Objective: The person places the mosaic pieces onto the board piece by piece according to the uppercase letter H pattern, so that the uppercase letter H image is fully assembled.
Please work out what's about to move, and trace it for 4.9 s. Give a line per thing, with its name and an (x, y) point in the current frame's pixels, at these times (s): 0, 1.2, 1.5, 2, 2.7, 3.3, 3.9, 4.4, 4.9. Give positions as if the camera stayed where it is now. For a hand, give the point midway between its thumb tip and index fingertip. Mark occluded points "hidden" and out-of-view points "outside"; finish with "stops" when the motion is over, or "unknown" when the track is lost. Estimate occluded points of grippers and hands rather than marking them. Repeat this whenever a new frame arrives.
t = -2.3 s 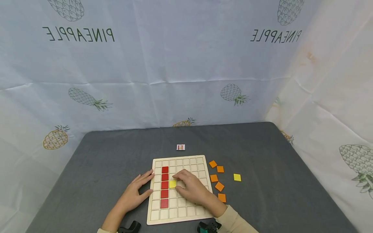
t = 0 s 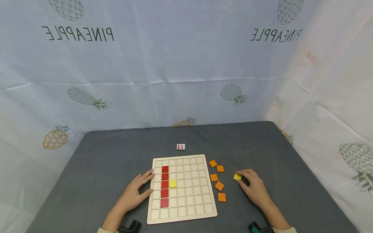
yellow square tile: (237, 177) (209, 181) (195, 181) (181, 183) stops
right hand: (238, 180) (207, 183) (193, 183) (179, 184) (178, 184) (198, 166) (211, 164) (211, 165) (207, 165)

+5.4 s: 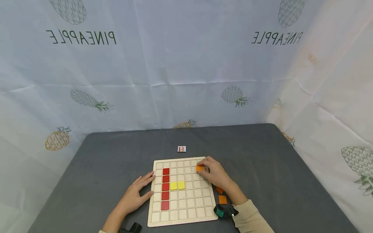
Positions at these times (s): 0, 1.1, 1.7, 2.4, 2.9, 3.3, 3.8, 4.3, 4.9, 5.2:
orange square tile: (199, 168) (188, 170) stops
orange square tile: (222, 170) (222, 170) (222, 170) (222, 170) (221, 171) (221, 171) (217, 171) (204, 173) (190, 176) (189, 176)
right hand: (197, 170) (186, 172) (195, 168) (219, 171) (220, 172) (220, 172) (216, 173) (201, 176) (187, 178) (186, 178)

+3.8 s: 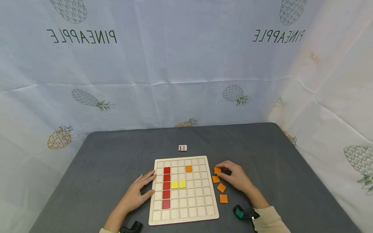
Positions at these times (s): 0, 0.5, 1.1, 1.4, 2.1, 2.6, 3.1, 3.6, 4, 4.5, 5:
orange square tile: (217, 170) (205, 172) (190, 175) stops
right hand: (217, 173) (202, 175) (188, 177) (187, 177) (188, 175) (199, 166) (211, 171) (215, 179) (215, 181) (214, 180) (207, 180)

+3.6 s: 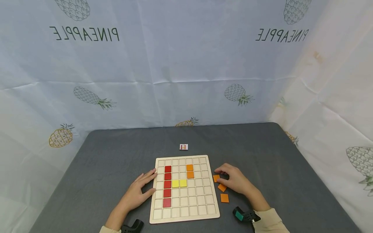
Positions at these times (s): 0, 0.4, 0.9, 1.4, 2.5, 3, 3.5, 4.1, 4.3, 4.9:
orange square tile: (216, 178) (217, 178) (216, 177) (210, 176) (191, 182) stops
orange square tile: (222, 188) (222, 188) (222, 188) (222, 188) (222, 188) (222, 188) (222, 188) (223, 187) (223, 187) (212, 188)
right hand: (216, 179) (216, 180) (215, 179) (208, 179) (189, 185) (199, 177) (216, 183) (222, 189) (221, 188) (209, 190)

